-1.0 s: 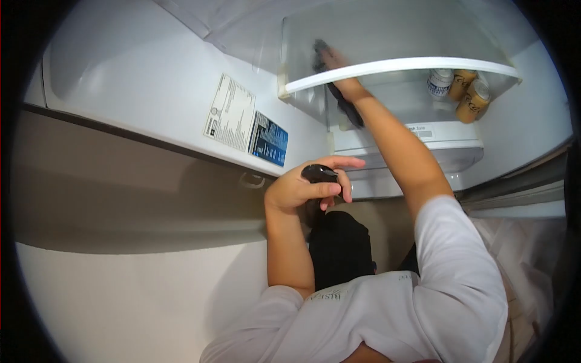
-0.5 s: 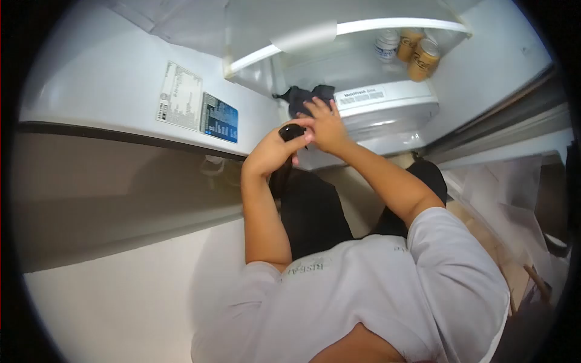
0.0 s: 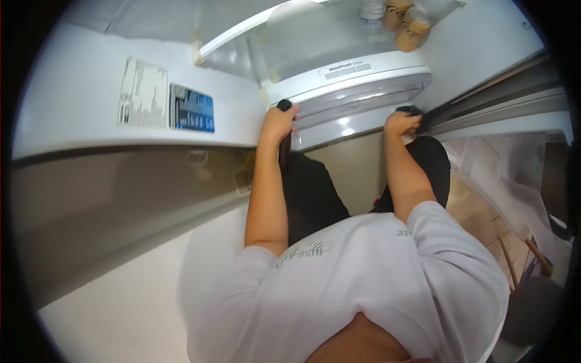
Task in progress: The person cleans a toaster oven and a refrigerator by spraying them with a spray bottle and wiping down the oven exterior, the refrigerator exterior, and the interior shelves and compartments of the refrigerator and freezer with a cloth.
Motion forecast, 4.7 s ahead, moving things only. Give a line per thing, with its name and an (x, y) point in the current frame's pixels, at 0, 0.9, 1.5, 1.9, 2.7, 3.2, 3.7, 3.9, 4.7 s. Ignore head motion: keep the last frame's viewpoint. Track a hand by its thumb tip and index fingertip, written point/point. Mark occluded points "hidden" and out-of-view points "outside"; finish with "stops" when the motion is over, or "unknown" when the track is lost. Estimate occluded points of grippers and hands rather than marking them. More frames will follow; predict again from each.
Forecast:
dark gray cloth: (409, 116) (395, 136) (515, 211) (510, 194) (507, 213) (511, 206) (501, 194) (495, 182) hidden
dark spray bottle: (284, 136) (278, 135) (469, 160) (475, 173) (473, 169) (472, 165) stops
left hand: (298, 106)/(295, 115) (300, 104)/(297, 111) (474, 170)/(478, 159) (477, 186)/(479, 174) (476, 183)/(476, 171) (474, 180)/(474, 171) (473, 180)/(473, 172) (474, 180)/(474, 173) (475, 182)/(470, 170)
right hand: (400, 109)/(411, 106) (406, 135)/(402, 126) (506, 220)/(511, 210) (521, 189)/(523, 183) (507, 228)/(512, 226) (512, 206)/(516, 193) (513, 199)/(512, 187) (507, 188)/(504, 183) (469, 158)/(467, 158)

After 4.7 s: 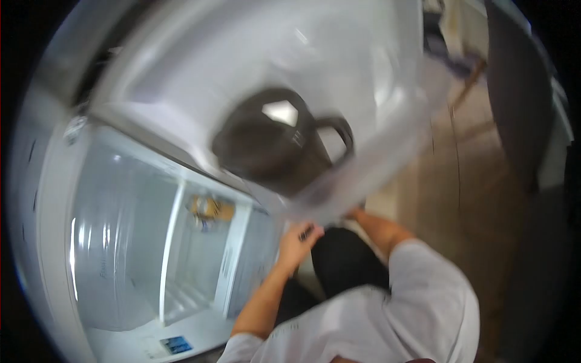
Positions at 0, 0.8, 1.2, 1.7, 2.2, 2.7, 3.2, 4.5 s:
dark gray cloth: hidden (465, 68) outside outside hidden hidden hidden hidden
dark spray bottle: (305, 234) (306, 231) (293, 245) outside hidden hidden hidden hidden
refrigerator door: (290, 109) (290, 109) (307, 66) (330, 85) (366, 100) (342, 203) (208, 258) (181, 268)
left hand: (321, 232)/(314, 228) (320, 232)/(313, 225) (316, 243)/(307, 230) outside/(278, 351) unknown
right hand: (344, 190)/(347, 189) (476, 73)/(469, 69) unknown

